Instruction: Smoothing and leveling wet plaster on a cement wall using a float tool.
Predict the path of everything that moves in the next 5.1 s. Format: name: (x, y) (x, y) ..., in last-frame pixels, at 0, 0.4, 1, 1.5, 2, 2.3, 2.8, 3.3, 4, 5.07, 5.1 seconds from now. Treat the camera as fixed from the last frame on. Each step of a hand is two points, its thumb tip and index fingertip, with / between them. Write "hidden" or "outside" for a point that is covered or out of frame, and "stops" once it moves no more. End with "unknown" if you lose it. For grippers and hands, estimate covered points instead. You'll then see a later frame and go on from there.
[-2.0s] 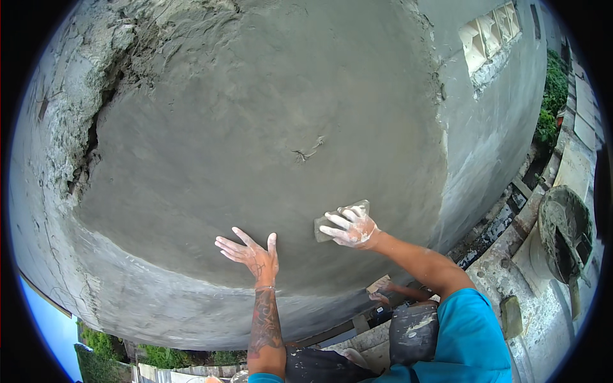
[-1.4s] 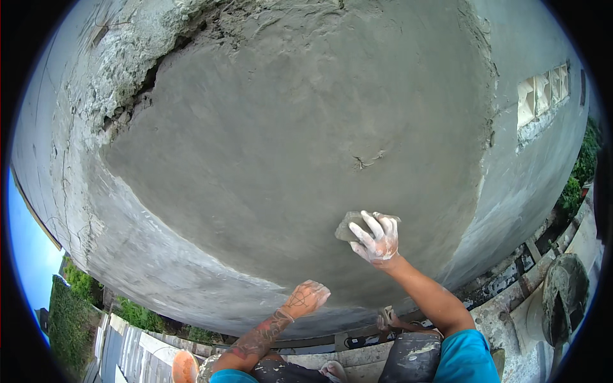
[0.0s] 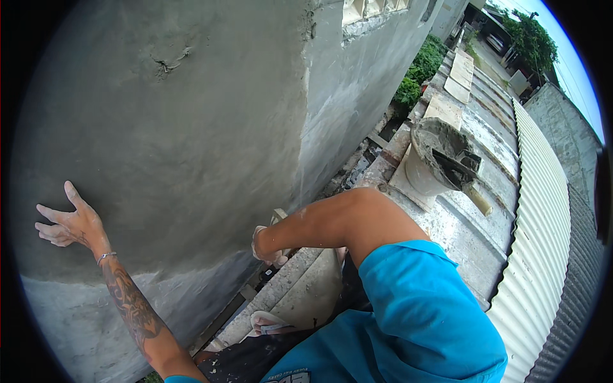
small rectangular plastering float: (276, 235) (279, 220) (284, 218) (281, 220) (280, 221) (284, 221) (287, 223) (281, 218) (262, 44) (266, 59) (277, 41)
left hand: (70, 179)/(36, 207) (129, 158)/(81, 158) (173, 169)/(124, 150) (182, 209)/(167, 183) (198, 244)/(196, 237) (158, 201)/(134, 193) (148, 195)/(116, 187) (132, 188)/(103, 176) unknown
right hand: (283, 262)/(271, 263) (275, 242)/(268, 240) (290, 246)/(271, 241) (288, 243)/(273, 239) (288, 243)/(275, 239) (291, 240)/(279, 236) (294, 247)/(280, 241) (285, 242)/(269, 236) (258, 31)/(285, 20) (249, 68)/(276, 47) (265, 37)/(294, 21)

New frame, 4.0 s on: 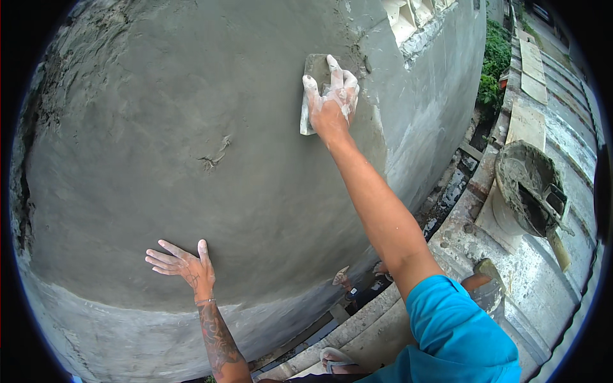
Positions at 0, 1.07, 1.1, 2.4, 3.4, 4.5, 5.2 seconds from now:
small rectangular plastering float: (317, 93) (325, 111) (331, 88) (290, 87) (316, 74) (330, 122) (340, 93)
right hand: (307, 80)/(333, 59) (310, 124)/(331, 95) (316, 86)/(342, 60) (275, 101)/(292, 69) (302, 78)/(319, 49) (316, 128)/(337, 104) (327, 98)/(344, 74)

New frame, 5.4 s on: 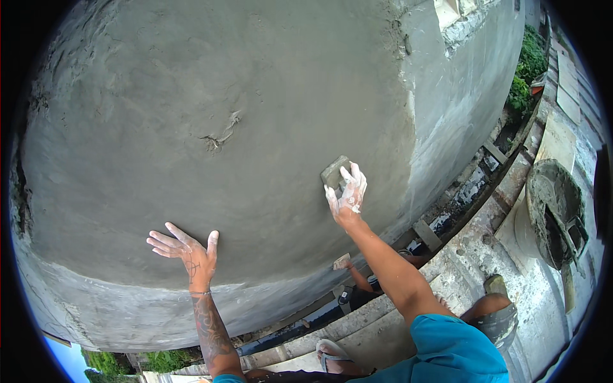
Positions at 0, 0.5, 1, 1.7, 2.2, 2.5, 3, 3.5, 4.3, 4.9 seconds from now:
small rectangular plastering float: (339, 182) (345, 187) (350, 116) (342, 101) (373, 110) (341, 226) (331, 187) (348, 168) (382, 171) (366, 158)
right hand: (327, 187)/(342, 167) (335, 189)/(355, 171) (348, 103)/(373, 94) (336, 86)/(362, 73) (369, 97)/(394, 86) (331, 223)/(348, 203) (323, 182)/(346, 164) (342, 162)/(367, 153) (386, 165)/(389, 153) (353, 163)/(382, 144)

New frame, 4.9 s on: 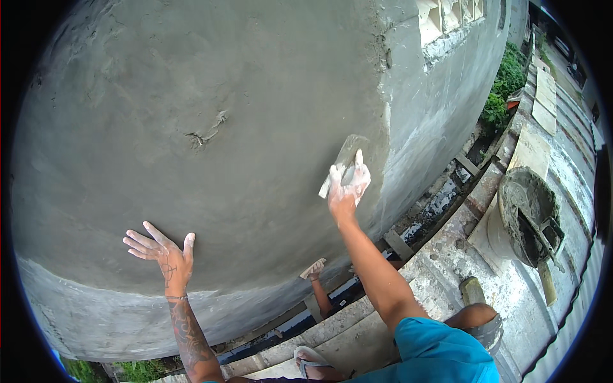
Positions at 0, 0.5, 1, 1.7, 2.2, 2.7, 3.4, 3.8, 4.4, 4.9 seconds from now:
small rectangular plastering float: (344, 166) (344, 174) (338, 178) (351, 89) (362, 115) (353, 135) (312, 222) (308, 160) (306, 195) (326, 172)
right hand: (331, 170)/(360, 153) (331, 178)/(357, 159) (328, 182)/(350, 160) (337, 91)/(366, 70) (347, 122)/(375, 103) (345, 136)/(370, 120) (302, 226)/(315, 198) (292, 170)/(317, 138) (295, 198)/(309, 163) (313, 177)/(329, 143)

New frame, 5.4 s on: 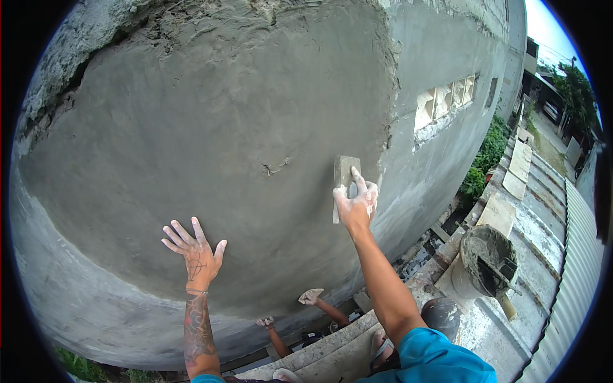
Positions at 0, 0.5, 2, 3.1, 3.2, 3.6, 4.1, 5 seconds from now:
small rectangular plastering float: (347, 188) (339, 207) (350, 229) (336, 196) (347, 183) (329, 187) (340, 191) (484, 250)
right hand: (336, 192)/(353, 171) (329, 213)/(343, 189) (347, 241)/(347, 218) (331, 211)/(331, 180) (341, 194)/(346, 164) (322, 205)/(324, 172) (338, 209)/(337, 179) (475, 250)/(483, 251)

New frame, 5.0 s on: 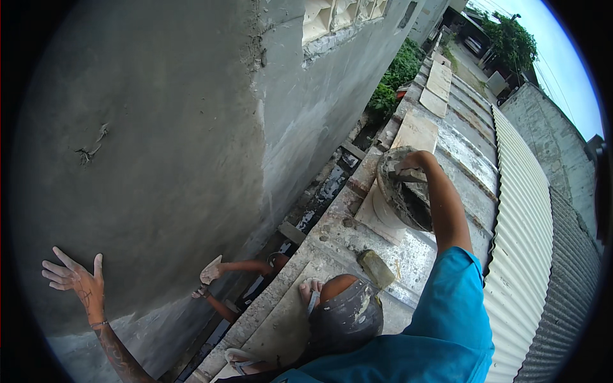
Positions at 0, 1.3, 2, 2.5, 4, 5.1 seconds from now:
small rectangular plastering float: (406, 174) outside outside outside hidden (410, 135)
left hand: (93, 250)/(54, 249) (110, 245)/(67, 233) (112, 241)/(69, 227) unknown
right hand: (395, 175)/(405, 174) outside unknown

